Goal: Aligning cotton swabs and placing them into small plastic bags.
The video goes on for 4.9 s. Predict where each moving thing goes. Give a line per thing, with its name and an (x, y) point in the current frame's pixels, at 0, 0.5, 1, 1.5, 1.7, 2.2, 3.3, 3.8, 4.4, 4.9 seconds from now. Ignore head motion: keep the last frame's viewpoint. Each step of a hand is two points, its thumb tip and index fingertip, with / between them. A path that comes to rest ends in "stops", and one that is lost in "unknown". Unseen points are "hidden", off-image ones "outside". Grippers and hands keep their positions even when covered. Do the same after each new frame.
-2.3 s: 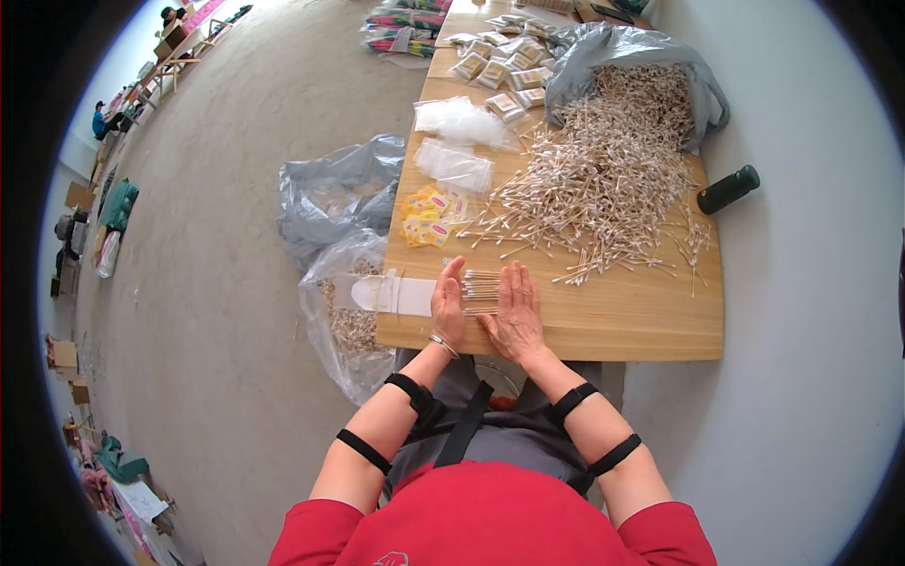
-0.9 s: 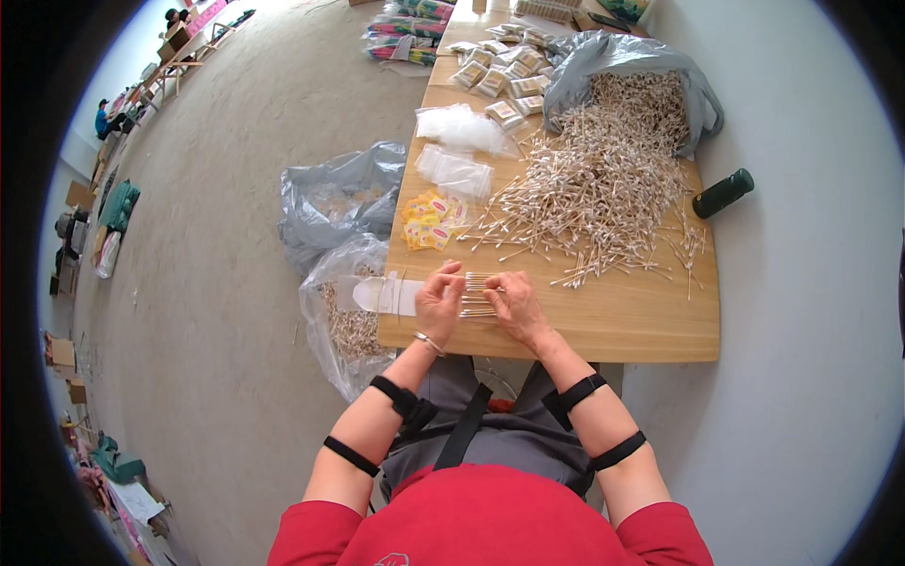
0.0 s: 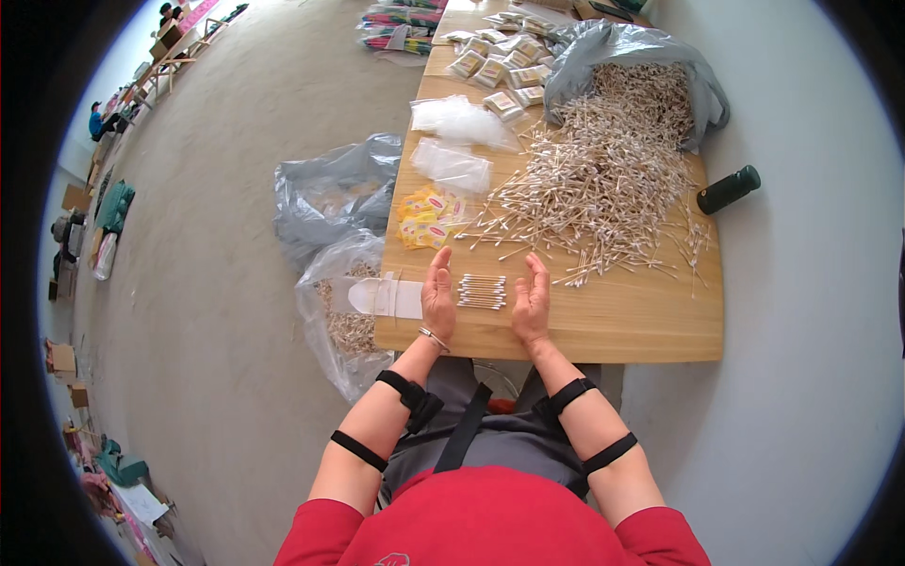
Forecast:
right hand: (515, 281)/(525, 257) (503, 278)/(516, 252) (482, 311)/(498, 267) unknown

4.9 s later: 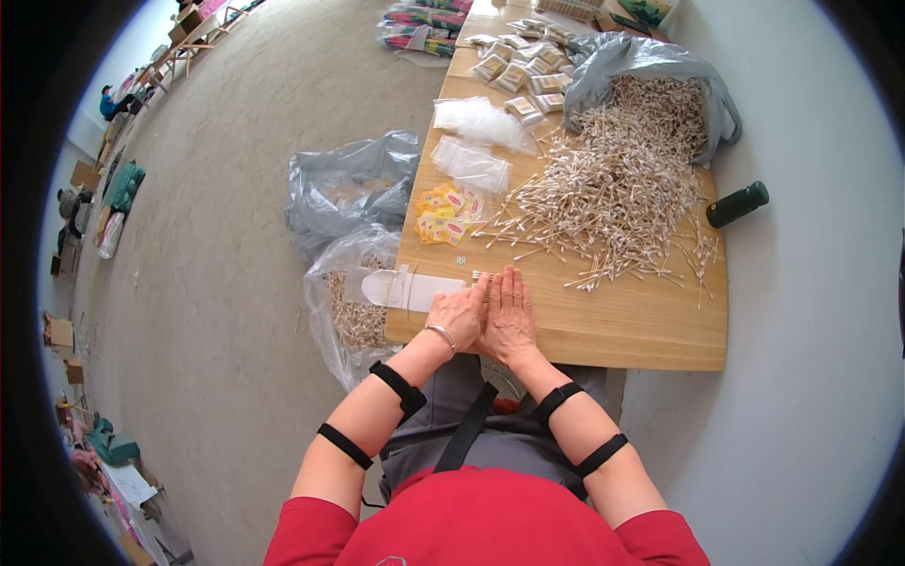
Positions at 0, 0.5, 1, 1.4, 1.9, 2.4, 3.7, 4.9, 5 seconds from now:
row of cotton swabs: (489, 287) (488, 290) (484, 297) (436, 293) (430, 293) hidden (382, 287) (388, 291) (391, 289)
left hand: (480, 312)/(483, 276) (477, 309)/(482, 275) (468, 279)/(466, 256) (413, 269)/(424, 254) (410, 270)/(423, 257) (414, 295)/(410, 255) (381, 274)/(382, 276) (384, 277)/(387, 282) (385, 275)/(388, 282)
right hand: (477, 314)/(502, 271) (473, 321)/(501, 274) (462, 332)/(493, 286) (421, 321)/(451, 278) (419, 317)/(447, 276) unknown

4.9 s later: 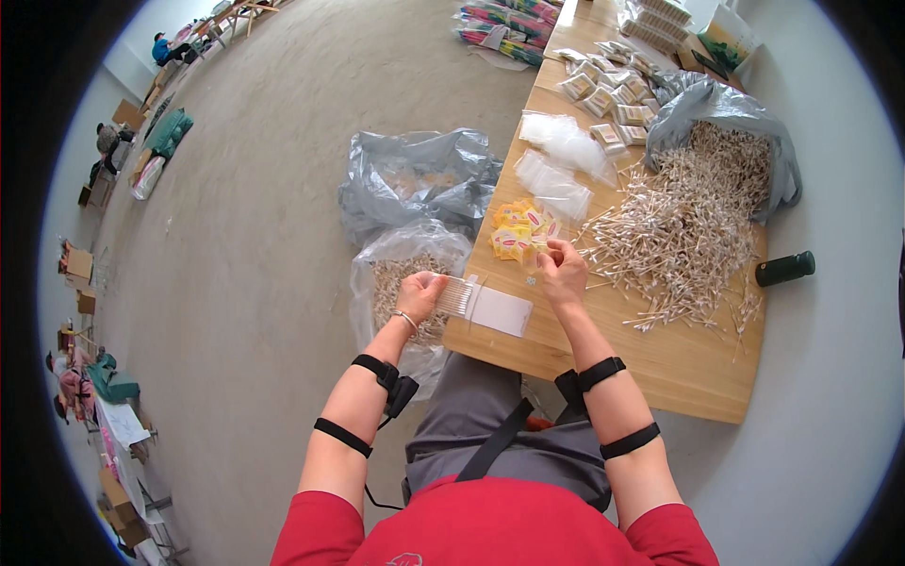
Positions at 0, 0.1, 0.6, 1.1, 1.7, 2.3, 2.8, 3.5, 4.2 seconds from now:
yellow paper label: (536, 255) (539, 259) (524, 267) (472, 293) (461, 294) (461, 294) (450, 295) stops
left hand: (444, 278)/(446, 284) (447, 277)/(447, 284) (447, 276)/(447, 283) (447, 276)/(448, 284) (450, 275)/(451, 283) (451, 274)/(451, 283) (442, 274)/(442, 281) (588, 259)/(592, 224) (584, 309)/(589, 303)
right hand: (542, 255)/(546, 244) (547, 257)/(550, 250) (531, 262)/(535, 262) (476, 289)/(480, 288) (469, 284)/(474, 284) (471, 295)/(477, 290) (568, 271)/(574, 249) (602, 307)/(621, 296) (605, 309)/(616, 284)

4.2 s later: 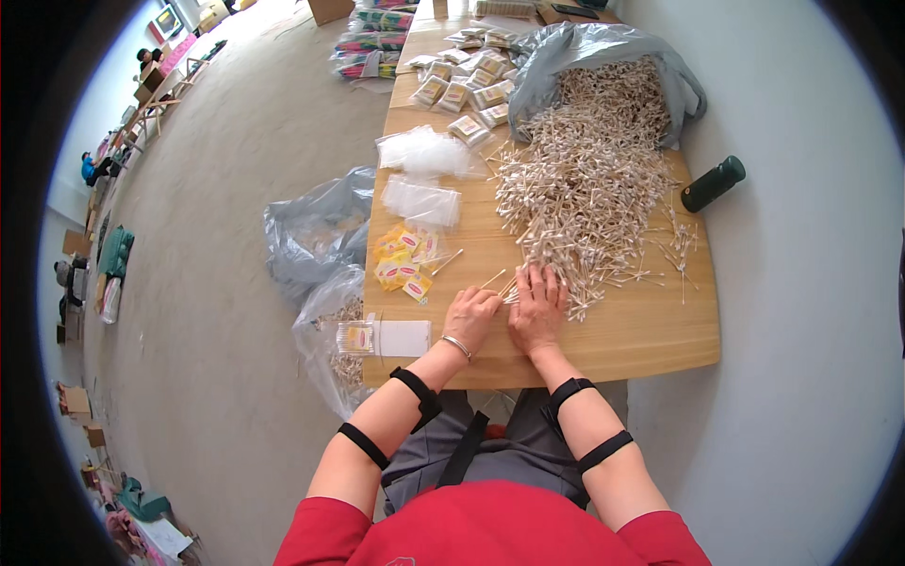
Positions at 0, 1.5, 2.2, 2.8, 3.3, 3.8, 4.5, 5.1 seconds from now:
small bunch of cotton swabs: (506, 291) (482, 309) (489, 308) (490, 309) (483, 308) (483, 321) (478, 312) (486, 313)
left hand: (493, 308)/(498, 301) (468, 316)/(474, 305) (489, 311)/(482, 298) (480, 293)/(482, 286) (475, 317)/(476, 308) (473, 329)/(478, 322) (476, 325)/(468, 294) (477, 327)/(473, 308)
right hand: (517, 301)/(518, 272) (519, 294)/(522, 280) (527, 296)/(525, 286) (527, 295)/(527, 287) (529, 293)/(526, 282) (498, 289)/(499, 282) (490, 308)/(487, 301) (508, 290)/(508, 285)

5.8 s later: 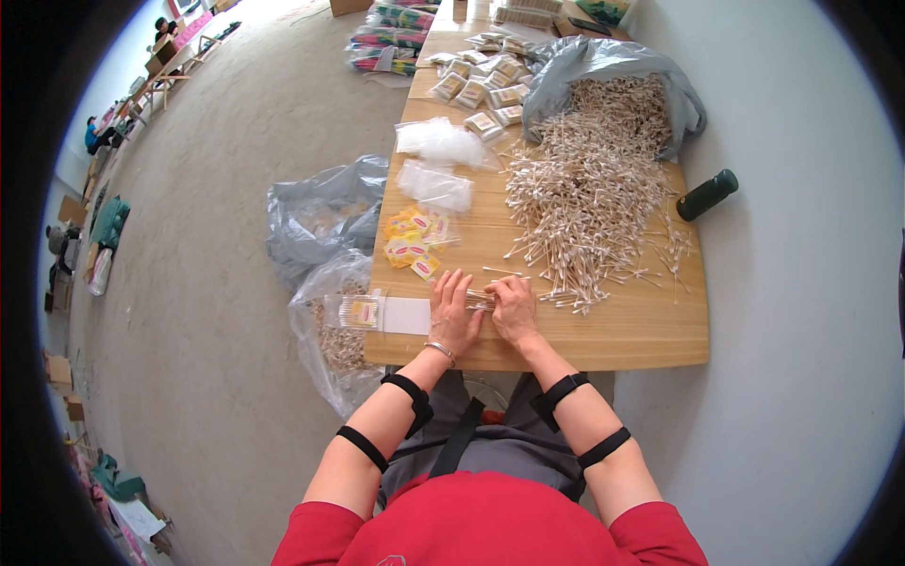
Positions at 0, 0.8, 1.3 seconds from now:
left hand: (478, 310)/(471, 279) (478, 314)/(471, 281) (454, 298)/(455, 275)
right hand: (494, 297)/(487, 291) (511, 303)/(509, 285) (470, 320)/(485, 281)

